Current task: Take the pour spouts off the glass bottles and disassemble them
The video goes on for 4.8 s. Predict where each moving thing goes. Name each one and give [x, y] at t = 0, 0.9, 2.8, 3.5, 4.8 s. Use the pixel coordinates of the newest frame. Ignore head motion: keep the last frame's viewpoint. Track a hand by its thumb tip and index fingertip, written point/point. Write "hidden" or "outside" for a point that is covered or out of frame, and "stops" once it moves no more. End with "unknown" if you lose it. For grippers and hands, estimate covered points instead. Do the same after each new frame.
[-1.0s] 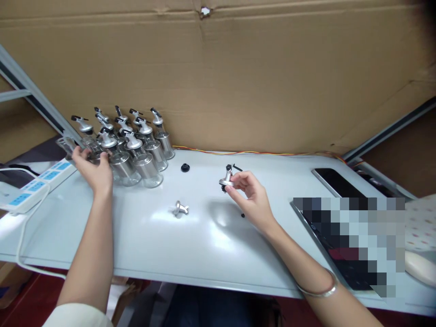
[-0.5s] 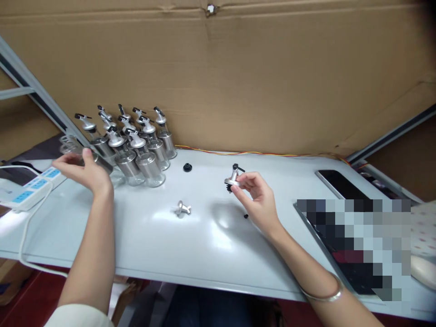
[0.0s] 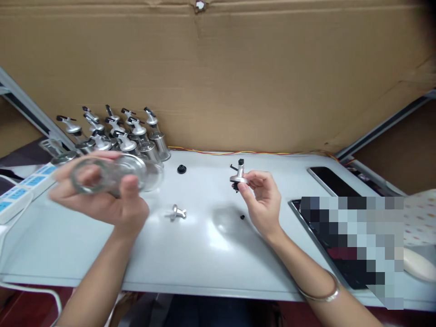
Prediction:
glass bottle with steel sleeve: [124, 174] [228, 218] [225, 222] [223, 222] [66, 176]
assembled silver and black pour spout: [238, 177] [250, 187] [238, 200] [233, 198] [39, 143]
left hand: [136, 170]/[96, 164] [236, 241]/[223, 194] [236, 246]/[242, 215] [235, 245]/[229, 201] [152, 167]/[109, 142]
right hand: [238, 183]/[243, 179] [223, 228]/[258, 184] [231, 213]/[224, 206] [229, 216]/[228, 206] [228, 200]/[224, 189]

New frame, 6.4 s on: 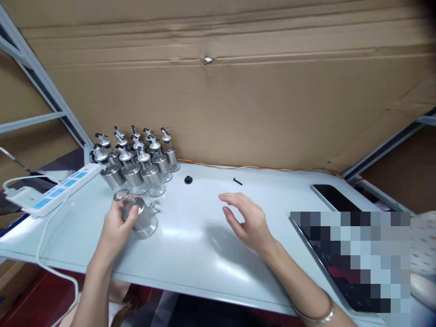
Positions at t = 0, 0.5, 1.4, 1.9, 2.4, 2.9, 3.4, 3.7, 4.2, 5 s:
glass bottle with steel sleeve: [113, 175] [113, 175] [113, 175] [113, 175] [101, 174] [106, 169] stops
assembled silver and black pour spout: [99, 153] [99, 153] [99, 153] [99, 153] [87, 153] [94, 149] stops
glass bottle with steel sleeve: [138, 214] [195, 215] stops
silver spout body: [155, 207] [155, 207] [155, 207] [155, 207] [155, 207] [155, 207] [155, 207] [182, 200] [189, 175] [208, 198]
steel-sleeved bottle with pour spout: [151, 177] [151, 177] [146, 170] [139, 172] stops
left hand: [138, 204]/[135, 200] [185, 226]/[181, 198] [145, 173]/[160, 170] [141, 177]/[150, 181] [119, 181]/[91, 177] [149, 180]/[106, 166] [168, 196]/[168, 181] [182, 203]/[186, 203] [184, 178]/[185, 187] [205, 204]/[203, 203]
right hand: [227, 208]/[218, 201] [224, 209]/[218, 210] [223, 209]/[216, 210] [222, 208]/[216, 210] [221, 212]/[214, 213] [221, 211]/[214, 214] [221, 209]/[213, 211] [220, 210]/[212, 211] [229, 200]/[223, 193] [246, 229]/[243, 229]

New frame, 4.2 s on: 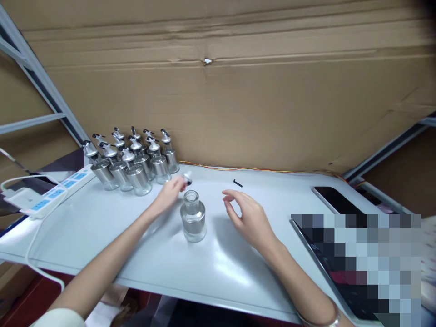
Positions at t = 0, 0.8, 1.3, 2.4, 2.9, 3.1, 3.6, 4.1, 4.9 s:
silver spout body: [187, 177] [206, 201] hidden [214, 214] stops
tiny black spout cap: hidden [237, 232] [237, 232] hidden hidden [223, 208] [225, 205] [218, 205] [218, 205]
left hand: [183, 180]/[183, 189] [204, 206]/[202, 205] unknown
right hand: [228, 202]/[221, 196] [245, 232]/[242, 232] [240, 248]/[232, 234] [225, 211]/[224, 220] [227, 205]/[221, 206] [225, 207]/[225, 212] [229, 207]/[223, 208] [223, 205]/[219, 210] [225, 205]/[219, 207]

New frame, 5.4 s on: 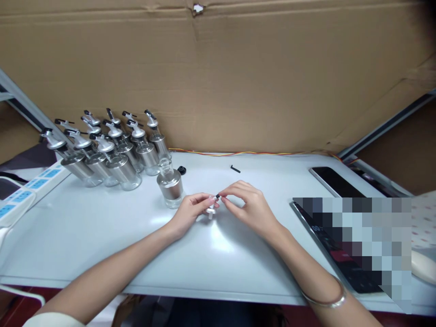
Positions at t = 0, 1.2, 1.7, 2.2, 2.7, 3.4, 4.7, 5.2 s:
silver spout body: [212, 209] [210, 214] [211, 215] [212, 210] [212, 200] [219, 192] [222, 192] [218, 196]
black ribbed stopper: [182, 170] [182, 170] [182, 170] [182, 170] [182, 170] [196, 181] [208, 195] [207, 196]
tiny black spout cap: [218, 196] [219, 202] [219, 204] [217, 200] [221, 199] [227, 192] hidden hidden
left hand: [215, 199]/[218, 203] [217, 204]/[218, 211] [217, 206]/[218, 213] [216, 201]/[209, 187] [200, 187]/[193, 172] [198, 186]/[201, 179] [209, 198]/[208, 193] [207, 200]/[207, 192]
right hand: [224, 197]/[218, 199] [221, 201]/[218, 204] [221, 202]/[217, 206] [219, 201]/[217, 203] [220, 199]/[221, 200] [227, 194]/[225, 194] [231, 194]/[226, 191] [220, 197]/[221, 197]

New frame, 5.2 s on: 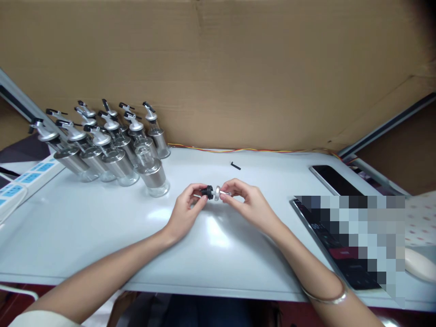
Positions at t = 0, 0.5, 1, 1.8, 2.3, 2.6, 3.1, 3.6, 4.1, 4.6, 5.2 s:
silver spout body: [219, 193] [218, 197] [218, 203] [214, 194] [217, 190] [216, 191] [215, 196] [214, 198] [213, 204] [213, 206] [214, 201]
black ribbed stopper: [208, 193] [209, 197] [211, 203] [208, 197] [216, 196] [214, 197] [214, 202] [213, 205] [213, 211] [213, 213] [213, 209]
left hand: [207, 196]/[208, 189] [209, 201]/[209, 194] [212, 208]/[212, 204] [212, 201]/[207, 196] [211, 198]/[207, 189] [214, 198]/[211, 195] [216, 205]/[210, 199] [218, 210]/[207, 204] [217, 216]/[206, 208] [218, 219]/[206, 211] [215, 206]/[209, 207]
right hand: [221, 194]/[221, 194] [221, 197]/[220, 197] [219, 204]/[221, 205] [217, 199]/[212, 195] [221, 195]/[214, 191] [218, 199]/[212, 193] [216, 207]/[214, 200] [218, 211]/[214, 204] [218, 218]/[218, 210] [219, 220]/[219, 213] [214, 210]/[216, 209]

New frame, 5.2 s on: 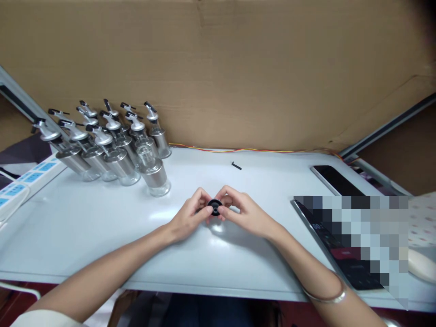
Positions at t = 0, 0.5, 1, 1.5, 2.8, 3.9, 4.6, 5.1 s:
thin black spout lever: [236, 165] [236, 165] [236, 165] [236, 165] [233, 189] [222, 185] stops
tiny black spout cap: hidden hidden [208, 185] [209, 183] [213, 184] [217, 188] [215, 184] [215, 184]
left hand: [216, 206]/[210, 206] [215, 201]/[211, 203] [216, 209]/[218, 196] [216, 206]/[219, 194] [215, 208]/[220, 198] stops
right hand: [215, 209]/[217, 208] [215, 216]/[219, 210] [221, 209]/[219, 202] [223, 204]/[218, 200] [239, 193]/[235, 193] [229, 189]/[226, 191] [225, 191]/[220, 190] [226, 190]/[219, 185]

